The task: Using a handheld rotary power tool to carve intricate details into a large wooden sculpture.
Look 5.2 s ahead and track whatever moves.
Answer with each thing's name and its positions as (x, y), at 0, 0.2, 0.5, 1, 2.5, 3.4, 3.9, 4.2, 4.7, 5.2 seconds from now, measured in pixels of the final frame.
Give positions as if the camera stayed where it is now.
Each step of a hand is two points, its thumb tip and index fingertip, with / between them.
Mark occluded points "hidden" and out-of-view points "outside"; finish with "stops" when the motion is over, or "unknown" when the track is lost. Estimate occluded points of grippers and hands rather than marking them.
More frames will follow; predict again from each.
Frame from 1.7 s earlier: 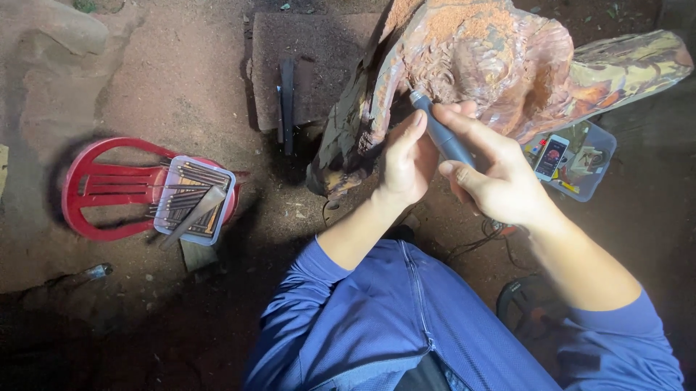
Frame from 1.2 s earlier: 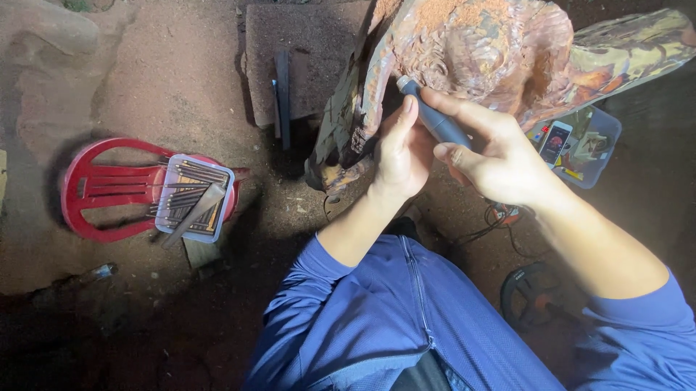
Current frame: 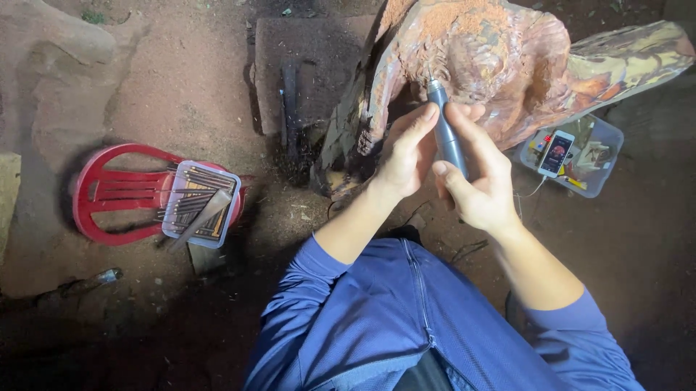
dark blue corded rotary carving tool: (447, 139) (444, 133) (448, 131) (450, 129) (490, 123) (487, 121) (487, 121) (491, 120) (486, 118) (491, 127)
left hand: (444, 107)/(461, 109) (441, 101)/(458, 103) (448, 98)/(467, 99) (450, 96)/(471, 106) (450, 87)/(482, 84) (448, 85)/(481, 82) (449, 84)/(479, 81) (452, 83)/(483, 82) (450, 80)/(480, 79) (460, 89)/(487, 89)
right hand: (440, 162)/(450, 109) (437, 156)/(448, 100) (435, 155)/(452, 98) (437, 157)/(455, 101) (472, 146)/(471, 109) (471, 140)/(468, 108) (470, 139)/(468, 107) (474, 137)/(472, 106) (471, 137)/(472, 105) (477, 145)/(476, 114)

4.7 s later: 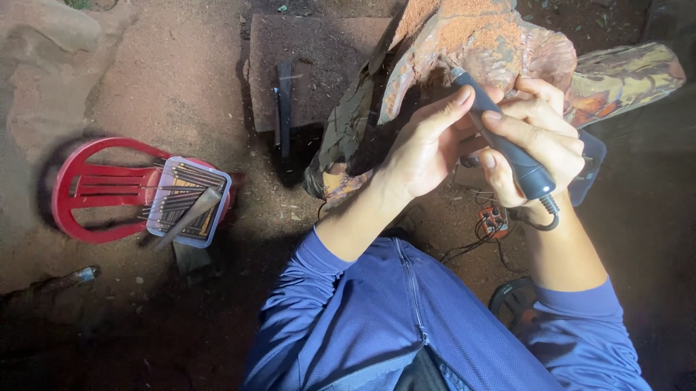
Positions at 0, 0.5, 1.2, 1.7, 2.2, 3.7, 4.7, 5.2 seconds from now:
dark blue corded rotary carving tool: (500, 135) (504, 144) (483, 143) (473, 146) (467, 188) (469, 156) (488, 153) (481, 150)
left hand: (466, 95)/(494, 95) (474, 104)/(499, 105) (456, 102)/(490, 105) (466, 81)/(487, 99) (469, 136)/(491, 146) (439, 109)/(472, 110) (449, 114)/(474, 110) (441, 110)/(468, 109)
right hand: (485, 153)/(487, 121) (491, 161)/(490, 130) (466, 153)/(470, 130) (449, 164)/(458, 126) (441, 210)/(456, 178) (453, 171)/(450, 143) (478, 168)/(470, 137) (465, 163)/(460, 136)

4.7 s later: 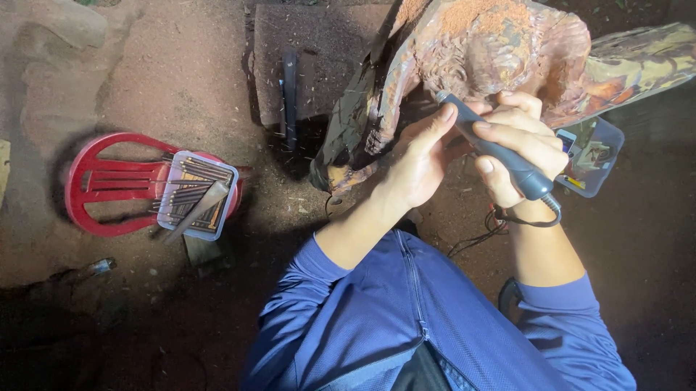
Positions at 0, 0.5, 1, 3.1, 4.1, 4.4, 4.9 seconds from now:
dark blue corded rotary carving tool: (493, 146) (486, 143) (495, 140) (527, 207) (504, 148) (496, 147) (494, 142)
left hand: (453, 105)/(479, 100) (444, 101)/(473, 99) (454, 98)/(480, 97) (507, 183)/(520, 169) (465, 114)/(495, 102) (457, 110)/(483, 101) (458, 108)/(479, 100)
right hand: (481, 162)/(474, 129) (468, 157)/(463, 128) (478, 156)/(475, 122) unknown

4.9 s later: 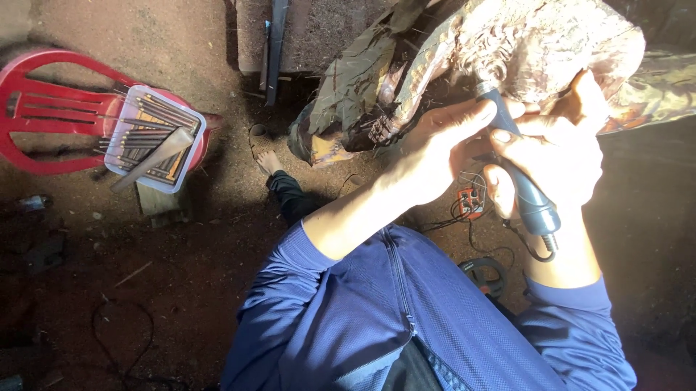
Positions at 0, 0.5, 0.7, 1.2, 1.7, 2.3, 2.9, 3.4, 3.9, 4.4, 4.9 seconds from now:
dark blue corded rotary carving tool: (518, 161) (519, 161) (526, 160) (524, 157) (521, 156) (547, 161) (538, 156) (542, 156) (539, 159) (535, 163) (527, 167)
left hand: (483, 110)/(508, 106) (482, 114)/(510, 107) (488, 114)/(513, 106) (492, 109)/(510, 104) (492, 106)/(515, 102) (494, 103)/(528, 106) (487, 97)/(521, 93) (491, 93)/(526, 94) (496, 96)/(525, 98) (493, 93)/(518, 105) (489, 101)/(523, 104)
right hand: (496, 179)/(494, 139) (497, 178)/(495, 140) (507, 186)/(502, 140) (505, 194)/(503, 137) (502, 189)/(501, 136) (518, 162)/(518, 134) (512, 141)/(513, 120) (516, 141)/(515, 118) (521, 145)/(522, 120) (517, 144)/(515, 123) (507, 161)/(510, 134)

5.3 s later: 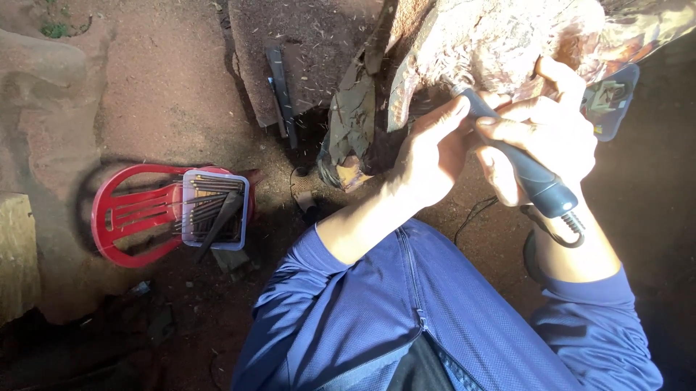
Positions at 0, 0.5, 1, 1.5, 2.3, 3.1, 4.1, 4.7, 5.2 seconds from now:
dark blue corded rotary carving tool: (513, 150) (515, 152) (487, 198) (475, 183) (463, 152) (468, 159) (473, 152) (472, 152) (472, 160)
left hand: (460, 99)/(496, 97) (467, 101)/(495, 100) (480, 156)/(498, 132) (473, 154)/(486, 140) (453, 116)/(466, 96) (456, 124)/(479, 108) (473, 119)/(496, 112) (475, 122)/(496, 127) (460, 121)/(480, 102)
right hand: (487, 157)/(482, 131) (490, 153)/(485, 131) (462, 221)/(477, 190) (469, 207)/(469, 164) (456, 173)/(469, 122) (460, 182)/(475, 129) (461, 172)/(481, 124) (460, 173)/(481, 126) (465, 189)/(480, 126)

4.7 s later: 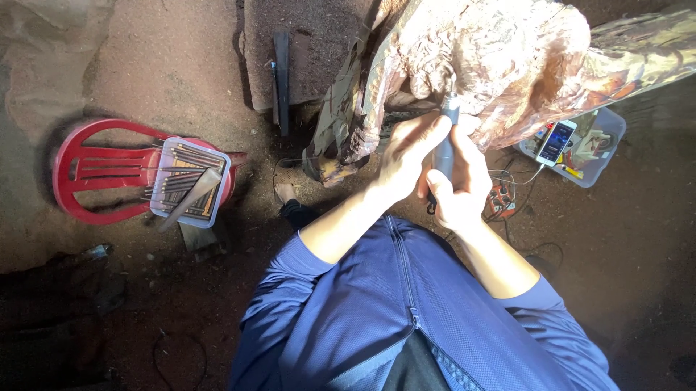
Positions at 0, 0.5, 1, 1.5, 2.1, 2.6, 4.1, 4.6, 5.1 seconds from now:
dark blue corded rotary carving tool: (444, 152) (442, 158) (446, 162) (451, 163) (455, 173) (448, 177) (436, 160) (443, 176) (445, 181)
left hand: (449, 117)/(469, 129) (437, 118)/(459, 103) (444, 124)/(469, 117) (451, 129)/(462, 130) (443, 156)/(461, 155) (443, 160)/(458, 158) (424, 131)/(440, 122) (434, 159)/(453, 158) (437, 162)/(453, 165)
right hand: (430, 174)/(457, 128) (429, 185)/(453, 122) (436, 190)/(457, 137) (443, 188)/(461, 142) (451, 202)/(460, 161) (439, 205)/(448, 163) (428, 181)/(436, 136) (433, 199)/(443, 156) (433, 204)/(441, 164)

